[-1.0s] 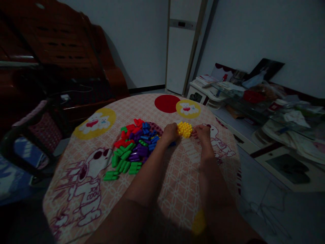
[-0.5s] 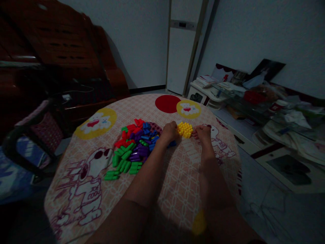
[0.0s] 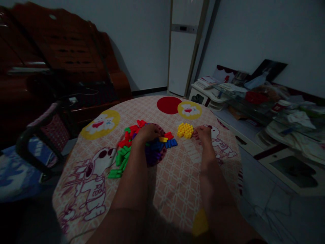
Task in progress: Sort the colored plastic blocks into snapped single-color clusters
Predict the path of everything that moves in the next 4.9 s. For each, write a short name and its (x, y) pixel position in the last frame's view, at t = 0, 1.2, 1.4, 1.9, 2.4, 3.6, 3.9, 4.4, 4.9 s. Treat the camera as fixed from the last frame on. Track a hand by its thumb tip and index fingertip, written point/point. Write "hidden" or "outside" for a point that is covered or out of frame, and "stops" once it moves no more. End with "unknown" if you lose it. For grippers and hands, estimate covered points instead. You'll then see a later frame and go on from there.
yellow plastic block: (164, 140) (164, 140) (164, 140) (164, 140) (164, 140) (177, 128) (178, 129) (177, 131) hidden
left hand: (157, 136)/(160, 138) (185, 136)/(186, 135) (186, 138)/(186, 136) (187, 138)/(188, 135) (164, 137)/(162, 136) (174, 130)/(177, 127) (175, 132)/(178, 123) (167, 136)/(168, 132) (150, 130)/(152, 126)

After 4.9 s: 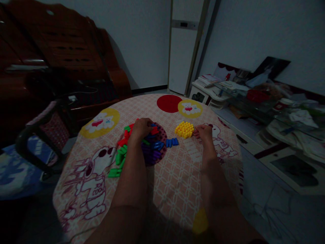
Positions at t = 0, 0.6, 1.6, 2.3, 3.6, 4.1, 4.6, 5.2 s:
red plastic block: (166, 135) (159, 135) stops
blue plastic block: (153, 125) (154, 118) (207, 126) (203, 127) stops
blue plastic block: hidden hidden hidden (153, 128) (198, 119) (209, 126) (209, 127) hidden
left hand: (150, 129)/(152, 125) (152, 119)/(151, 115) (147, 124)/(147, 121) (152, 131)/(155, 125) (175, 123)/(174, 122) (172, 123)/(172, 123) (146, 122)/(146, 120) (153, 129)/(153, 124)
right hand: (196, 128)/(196, 129) (198, 121)/(197, 123) (209, 127)/(208, 126) (208, 125)/(207, 123) (201, 120)/(201, 120) (211, 127)/(210, 127) (215, 125)/(212, 126) (209, 122)/(205, 124)

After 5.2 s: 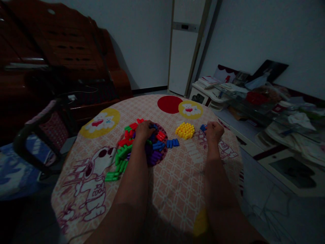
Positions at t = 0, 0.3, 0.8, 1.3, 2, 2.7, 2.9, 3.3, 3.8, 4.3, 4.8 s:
blue plastic block: (152, 126) (156, 123) (181, 124) (216, 122) (210, 128) hidden hidden hidden hidden hidden hidden
blue plastic block: (158, 146) (158, 146) (158, 146) (158, 146) (158, 146) (158, 146) (157, 145) (160, 143) (158, 145) (196, 124) (210, 135)
left hand: (154, 129)/(153, 125) (155, 125)/(155, 120) (183, 128)/(186, 121) (182, 127)/(187, 119) (165, 121)/(167, 116) (119, 112)/(121, 109) (114, 113)/(115, 109) (147, 130)/(147, 129) (152, 132)/(151, 128) stops
right hand: (209, 123)/(206, 125) (198, 121)/(197, 124) (182, 123)/(181, 123) (214, 124)/(216, 119) (212, 132)/(210, 126) (162, 144)/(159, 140) (159, 150)/(156, 144) (163, 140)/(162, 135) (160, 148)/(156, 143) (196, 126)/(193, 123) (212, 137)/(211, 136)

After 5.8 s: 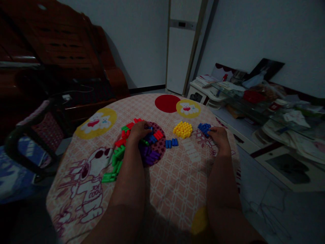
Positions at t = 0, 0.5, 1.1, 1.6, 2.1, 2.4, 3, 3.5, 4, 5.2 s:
blue plastic block: hidden (150, 128) (151, 128) (166, 126) (175, 129) (191, 127) (198, 135) (202, 131) (202, 131) hidden
blue plastic block: (152, 139) (152, 139) (152, 139) (152, 139) (152, 139) (152, 139) (152, 139) (152, 139) (152, 139) (167, 128)
left hand: (150, 131)/(150, 127) (150, 131)/(149, 128) (150, 130)/(149, 128) (166, 126)/(165, 124) (175, 130)/(174, 127) (177, 126)/(176, 124) (172, 126)/(173, 124) (168, 124)/(169, 123) (165, 123)/(165, 121) (149, 140)/(151, 137)
right hand: (209, 133)/(207, 131) (212, 132)/(211, 129) (208, 134)/(206, 132) (187, 124)/(186, 124) (175, 126)/(176, 130) (192, 125)/(192, 127) (199, 133)/(197, 132) (207, 130)/(204, 128) (206, 130)/(204, 128) (169, 128)/(166, 127)

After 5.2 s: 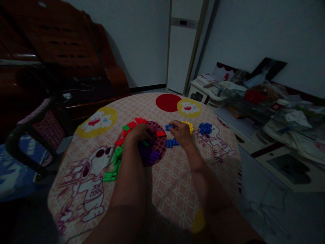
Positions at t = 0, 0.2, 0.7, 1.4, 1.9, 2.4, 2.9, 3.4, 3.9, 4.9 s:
blue plastic block: (168, 127) (193, 119) (211, 119) (204, 125) hidden hidden hidden hidden hidden hidden
blue plastic block: hidden hidden hidden (155, 123) (173, 124) (194, 119) (201, 127) hidden hidden hidden
blue plastic block: (176, 142) (176, 142) (176, 142) (176, 142) (176, 142) (176, 142) (176, 142) (176, 142) (176, 144) (207, 133)
left hand: (150, 139)/(152, 136) (150, 140)/(151, 137) (155, 128)/(154, 127) (157, 124)/(155, 122) (171, 123)/(172, 120) (171, 125)/(172, 122) (166, 124)/(167, 121) (160, 123)/(161, 120) (161, 124)/(162, 121) (156, 122)/(156, 120)
right hand: (170, 128)/(167, 126) (196, 121)/(193, 118) (213, 120)/(210, 116) (207, 122)/(201, 122) (184, 125)/(181, 123) (198, 118)/(196, 117) (203, 123)/(200, 122) (184, 131)/(183, 132) (177, 144)/(177, 141) (210, 133)/(209, 132)

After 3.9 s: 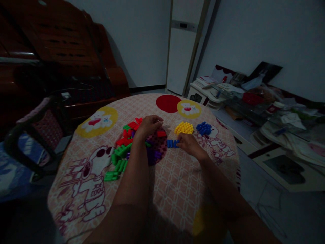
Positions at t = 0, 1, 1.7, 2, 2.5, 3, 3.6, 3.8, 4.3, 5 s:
blue plastic block: (176, 144) (207, 134) hidden hidden hidden hidden hidden hidden hidden hidden
blue plastic block: (170, 144) (170, 144) (168, 143) (178, 140) (199, 128) hidden hidden hidden hidden hidden
purple plastic block: hidden hidden hidden hidden hidden hidden hidden hidden (135, 142) (172, 153)
left hand: (162, 124)/(163, 122) (157, 122)/(157, 121) (149, 117)/(150, 116) (149, 117)/(150, 116) (112, 108)/(112, 105) (119, 99)/(120, 97) (158, 147)/(158, 145) (145, 152)/(144, 148) (134, 144)/(133, 140) (170, 156)/(173, 151)
right hand: (177, 144)/(177, 142) (209, 134)/(209, 133) (170, 145)/(166, 145) (181, 138)/(177, 138) (201, 129)/(199, 130) (186, 135)/(186, 137) (181, 149)/(181, 152) (192, 145)/(190, 147) (199, 143)/(197, 145) (180, 153)/(177, 149)

